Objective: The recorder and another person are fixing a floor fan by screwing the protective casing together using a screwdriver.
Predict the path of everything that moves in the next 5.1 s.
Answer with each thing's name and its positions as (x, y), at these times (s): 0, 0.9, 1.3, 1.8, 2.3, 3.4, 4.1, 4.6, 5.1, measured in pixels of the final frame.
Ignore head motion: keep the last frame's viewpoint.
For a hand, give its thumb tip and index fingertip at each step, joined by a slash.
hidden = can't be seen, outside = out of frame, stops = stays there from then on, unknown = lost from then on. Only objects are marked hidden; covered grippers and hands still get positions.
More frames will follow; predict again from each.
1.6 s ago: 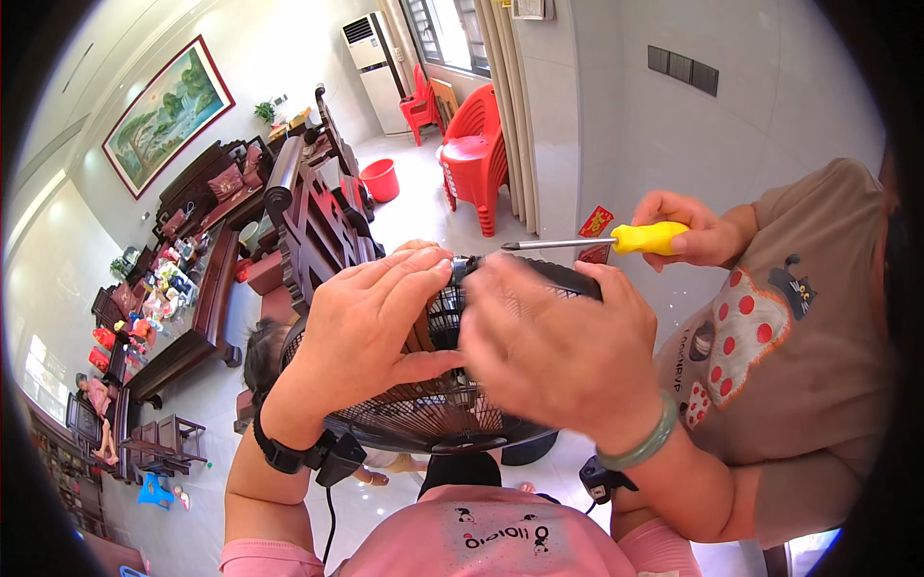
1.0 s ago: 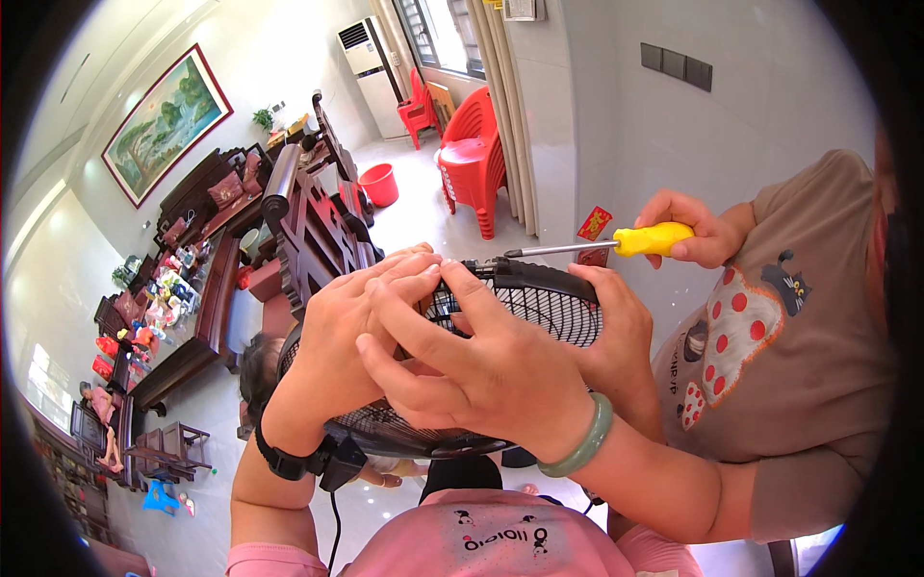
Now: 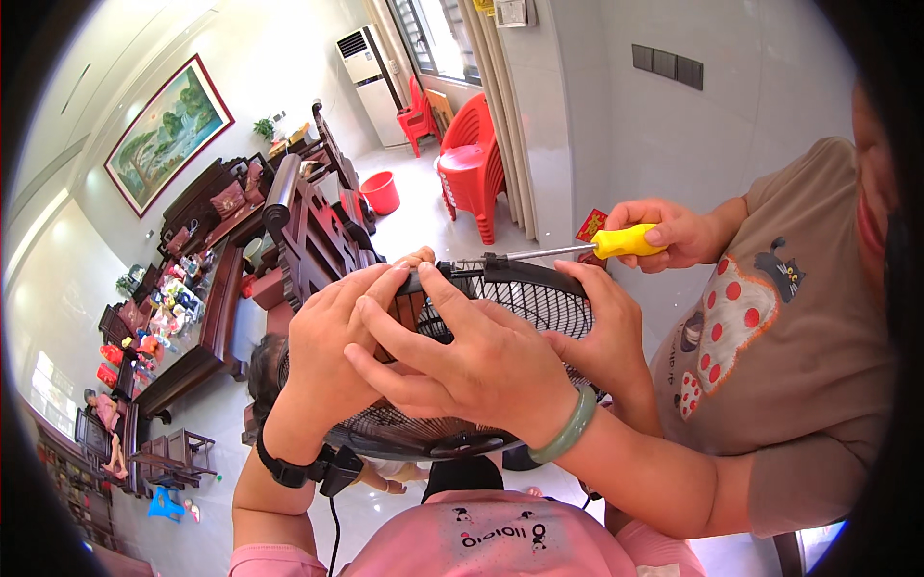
black floor fan head with wire casing: (437, 361) (449, 364) (453, 363) (443, 372) (437, 373) (446, 361) (455, 348) (457, 352) (470, 366)
left hand: (408, 323)/(408, 265) (376, 393)/(311, 301) (347, 360)/(309, 302) (311, 340)/(303, 311) (319, 339)/(312, 310) (335, 321)/(333, 294) (337, 312)/(333, 284) (329, 315)/(328, 288) (327, 321)/(327, 294)
right hand: (391, 377)/(358, 335) (401, 354)/(387, 304) (424, 347)/(409, 299) (441, 361)/(439, 326) (438, 359)/(435, 322) (427, 355)/(432, 314) (442, 334)/(432, 306) (533, 285)/(526, 271) (571, 266)/(551, 247)

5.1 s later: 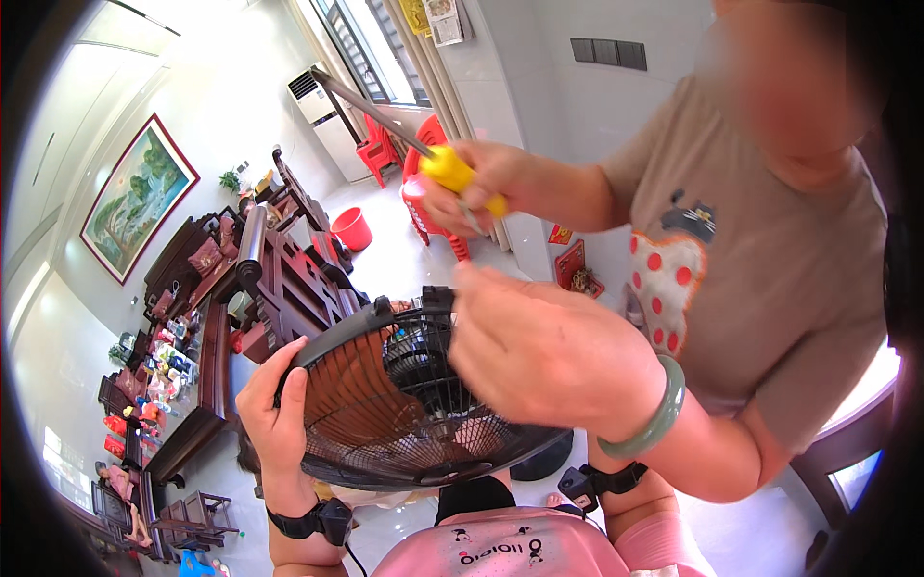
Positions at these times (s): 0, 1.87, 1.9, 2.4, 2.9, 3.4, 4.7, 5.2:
black floor fan head with wire casing: (430, 392) (390, 405) stops
left hand: (299, 369)/(296, 344) (334, 355)/(332, 325) (334, 354)/(332, 324) (341, 355)/(331, 346) (360, 372)/(338, 337) stops
right hand: (505, 284)/(481, 271) (500, 358)/(527, 300) (500, 357)/(528, 299) (504, 351)/(531, 288) (505, 349)/(528, 292) (503, 352)/(528, 291) stops

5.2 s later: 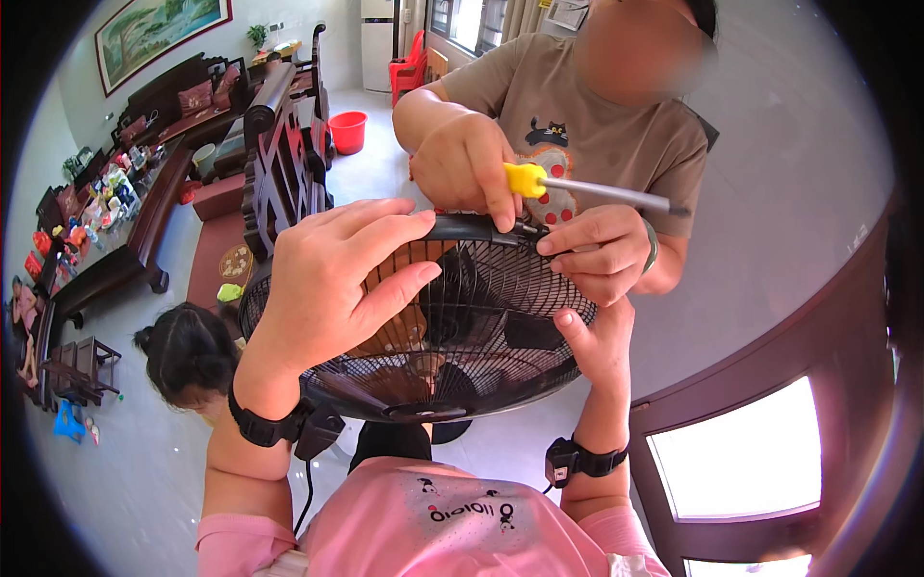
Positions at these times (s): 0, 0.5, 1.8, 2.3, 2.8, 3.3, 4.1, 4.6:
left hand: (430, 271)/(422, 224) (425, 267)/(414, 222) (408, 263)/(404, 220) (413, 266)/(409, 223) (415, 263)/(409, 217) (407, 259)/(400, 218) (404, 253)/(399, 212) (413, 253)/(411, 211)
right hand: (545, 312)/(569, 273) (548, 307)/(570, 269) (549, 304)/(576, 254) (543, 302)/(576, 251) (534, 301)/(572, 253) (526, 301)/(572, 246) (524, 298)/(570, 244) (530, 302)/(577, 251)

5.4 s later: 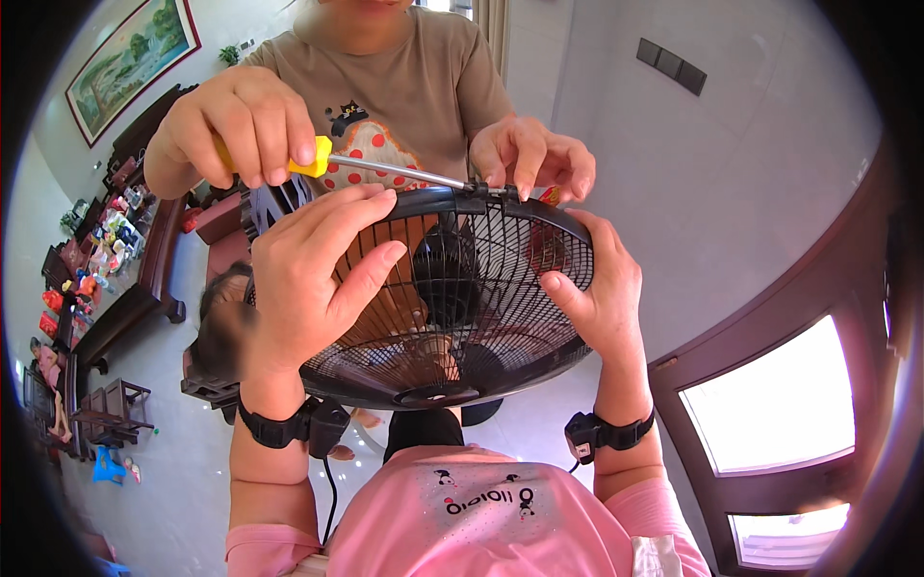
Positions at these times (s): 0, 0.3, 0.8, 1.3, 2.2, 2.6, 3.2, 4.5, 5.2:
left hand: (395, 243)/(389, 200) (395, 242)/(384, 200) (389, 241)/(383, 199) (379, 236)/(372, 200) (335, 312)/(269, 224) (336, 305)/(267, 231) (339, 304)/(270, 230) (339, 308)/(268, 227) (327, 303)/(257, 222)
right hand: (528, 272)/(573, 214) (526, 273)/(570, 214) (524, 275)/(569, 214) (514, 279)/(565, 213) (506, 276)/(560, 212) stops

